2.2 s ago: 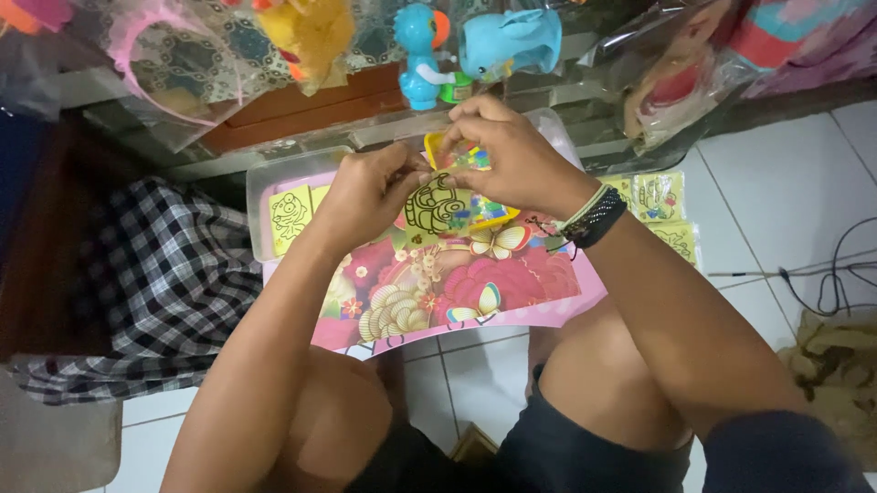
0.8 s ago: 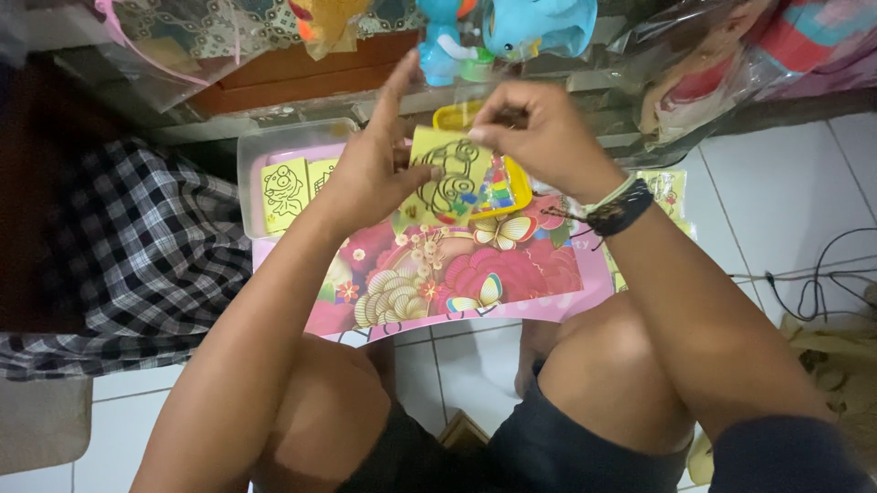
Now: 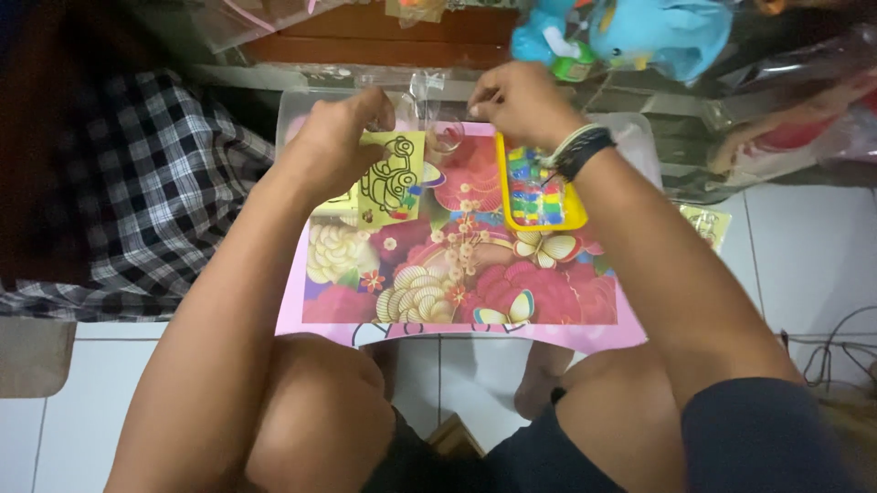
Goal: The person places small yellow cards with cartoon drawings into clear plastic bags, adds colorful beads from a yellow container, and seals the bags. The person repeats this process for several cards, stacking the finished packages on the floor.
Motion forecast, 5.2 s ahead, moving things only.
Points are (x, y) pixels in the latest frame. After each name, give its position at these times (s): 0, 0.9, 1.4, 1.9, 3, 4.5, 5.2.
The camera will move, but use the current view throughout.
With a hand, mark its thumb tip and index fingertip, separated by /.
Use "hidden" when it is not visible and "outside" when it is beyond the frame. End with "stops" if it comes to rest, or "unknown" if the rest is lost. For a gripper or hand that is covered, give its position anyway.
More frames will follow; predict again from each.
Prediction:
clear bag with yellow car card and beads: (392, 175) (390, 164) (405, 162) (409, 151) (534, 202) (574, 166) (574, 167)
left hand: (384, 151)/(385, 125) (378, 143)/(377, 117) (393, 140)/(383, 112) (394, 130)/(385, 104) (516, 175)/(529, 165) (548, 147)/outside (551, 99)/outside
right hand: (470, 109)/(470, 112) (441, 145)/(448, 155) (431, 147)/(440, 136) (444, 121)/(444, 125) (585, 138)/(575, 128) (601, 128)/(590, 140) (624, 101)/(613, 131)

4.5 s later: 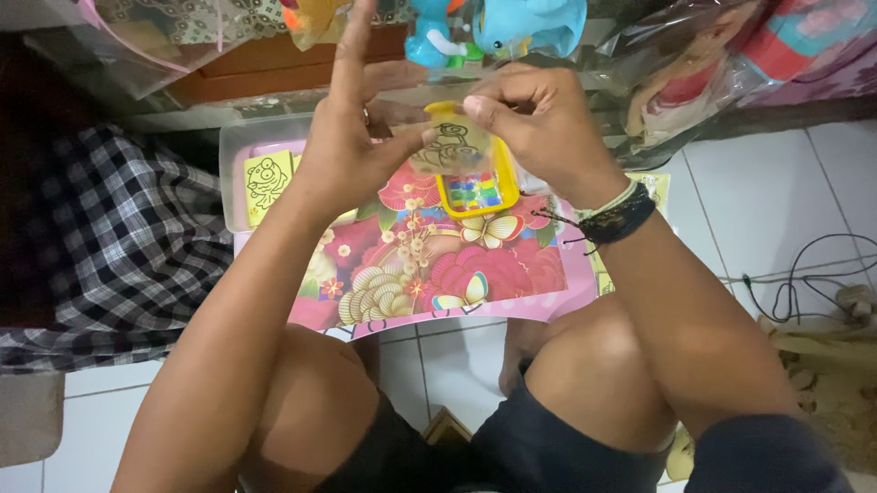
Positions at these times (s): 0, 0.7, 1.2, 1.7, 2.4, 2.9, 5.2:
clear bag with yellow car card and beads: (452, 141) (450, 141) (436, 146) (423, 144) (429, 143) (437, 138) (614, 295)
left hand: (430, 130)/(367, 3) (406, 85)/(367, 2) (420, 112)/(434, 95) (413, 108)/(413, 81) (417, 121)/(420, 102) (419, 123)/(418, 114) unknown
right hand: (466, 104)/(462, 116) (483, 78)/(482, 106) (477, 80)/(477, 81) (459, 103)/(452, 89) (463, 116)/(465, 108) (464, 128)/(473, 127) (622, 283)/(624, 287)

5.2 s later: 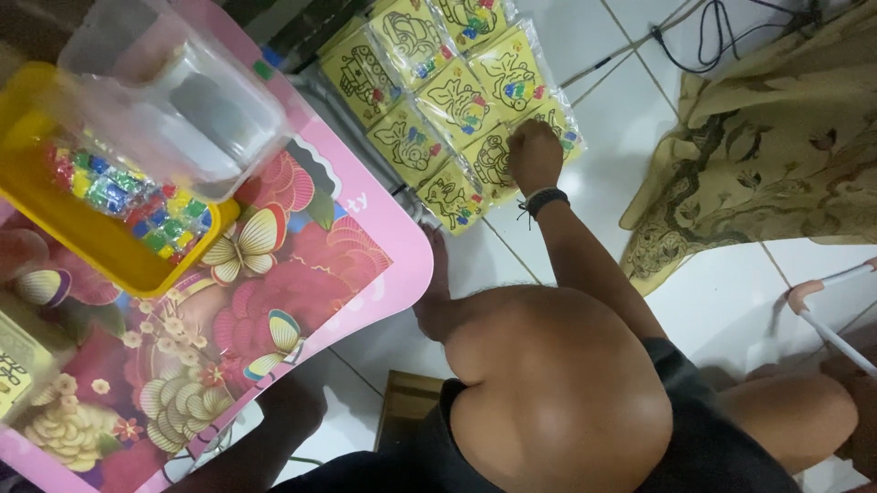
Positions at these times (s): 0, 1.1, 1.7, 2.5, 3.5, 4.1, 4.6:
clear bag with yellow car card and beads: (510, 157) outside stops
clear plastic bag: hidden hidden hidden hidden (149, 125) outside outside
right hand: (514, 136)/(517, 141) (554, 115)/(583, 100) (197, 121)/(178, 118) (155, 60)/(178, 63) (112, 94)/(131, 105) outside outside

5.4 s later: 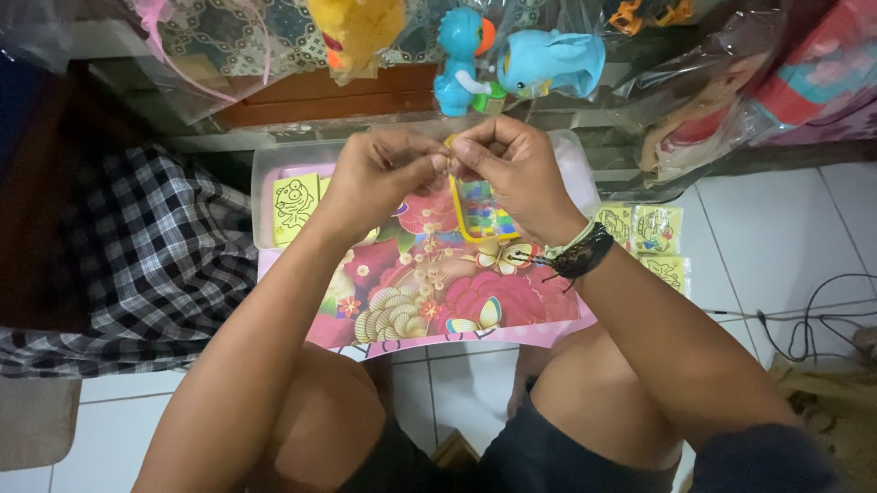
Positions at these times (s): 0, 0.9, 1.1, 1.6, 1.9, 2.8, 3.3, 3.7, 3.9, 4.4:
clear plastic bag: (449, 167) (462, 199) (464, 194) (452, 184) (451, 190) (395, 183) (274, 200) (261, 197) (264, 189) (260, 187)
yellow card with tank drawing: (329, 189) (329, 189) (329, 189) (329, 189) (329, 189) (329, 189) (329, 189) (329, 189) (329, 189) (214, 212)
left hand: (450, 160)/(449, 142) (471, 218)/(473, 194) (461, 202)/(466, 193) (457, 196)/(452, 190) (467, 200)/(454, 197) (381, 201)/(380, 197) (256, 212)/(266, 215) (244, 213)/(252, 214) stops
right hand: (450, 145)/(452, 143) (466, 183)/(463, 181) (483, 152)/(478, 152) (472, 166)/(474, 136) (464, 193)/(460, 183) (411, 179)/(407, 179) (344, 222)/(353, 188) (349, 232)/(356, 179) (360, 201)/(347, 167) (352, 188)/(327, 180)

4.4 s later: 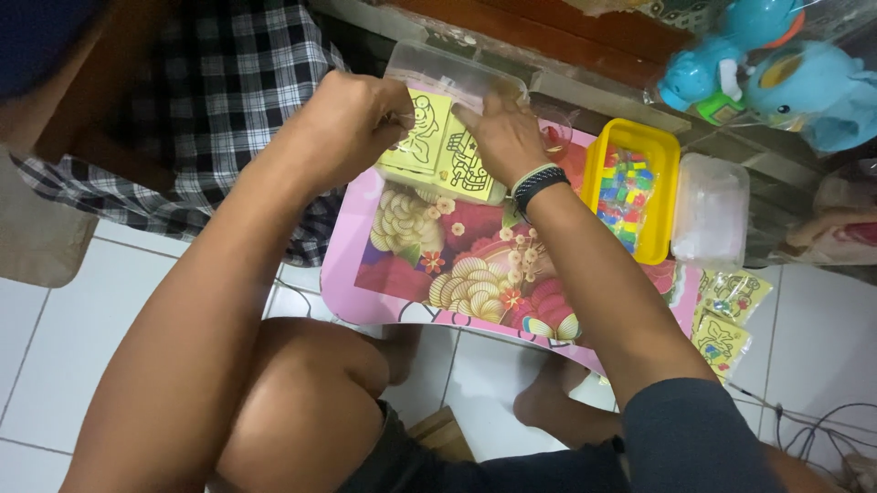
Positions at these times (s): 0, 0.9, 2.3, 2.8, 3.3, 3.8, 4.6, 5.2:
clear plastic bag: (418, 103) (499, 101) (633, 223) (618, 201) (588, 196) (600, 215) (601, 209) (630, 187)
yellow card with tank drawing: (469, 155) (687, 147) outside hidden hidden hidden outside outside
left hand: (394, 126)/(400, 128) (454, 127)/(465, 130) (651, 204)/(627, 208) (640, 166)/(614, 189) (604, 171)/(570, 175) (621, 214)/(596, 201) (612, 195)/(587, 191) (622, 205)/(689, 105)
right hand: (482, 136)/(458, 114) (677, 95)/(701, 119) (773, 191)/(811, 153) (714, 163)/outside (616, 175)/(832, 60) (621, 205)/(789, 69) (713, 163)/(815, 97) (787, 165)/(781, 165)

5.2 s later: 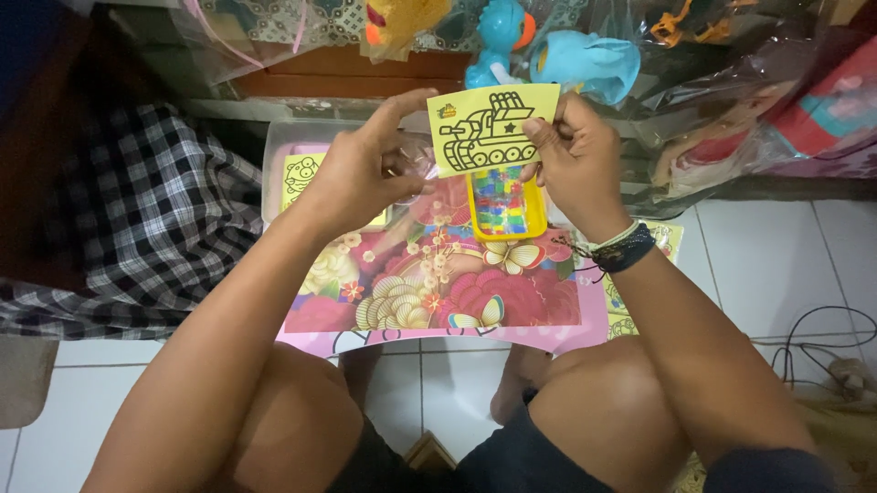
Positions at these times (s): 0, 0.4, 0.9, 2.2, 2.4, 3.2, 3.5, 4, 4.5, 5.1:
clear plastic bag: (422, 171) (429, 177) (429, 164) (434, 192) (434, 189) (430, 179) (429, 182) (435, 211) (433, 204) (447, 216)
yellow card with tank drawing: (492, 129) (486, 138) (493, 144) (455, 170) (445, 170) (436, 171) (435, 177) (437, 212) (430, 210) (447, 220)
left hand: (425, 187)/(431, 100) (430, 184)/(426, 82) (427, 176)/(436, 127) (442, 196)/(438, 186) (448, 183)/(440, 174) (425, 168)/(441, 145) (408, 168)/(440, 143) (448, 191)/(455, 173) (457, 176)/(453, 107) (437, 187)/(481, 139)
right hand: (527, 120)/(528, 122) (524, 136)/(527, 138) (538, 136)/(530, 132) (484, 153)/(482, 124) (479, 156)/(469, 120) (470, 174)/(444, 162) (467, 181)/(438, 176) (469, 182)/(472, 179) (471, 187)/(473, 172) (477, 172)/(486, 183)

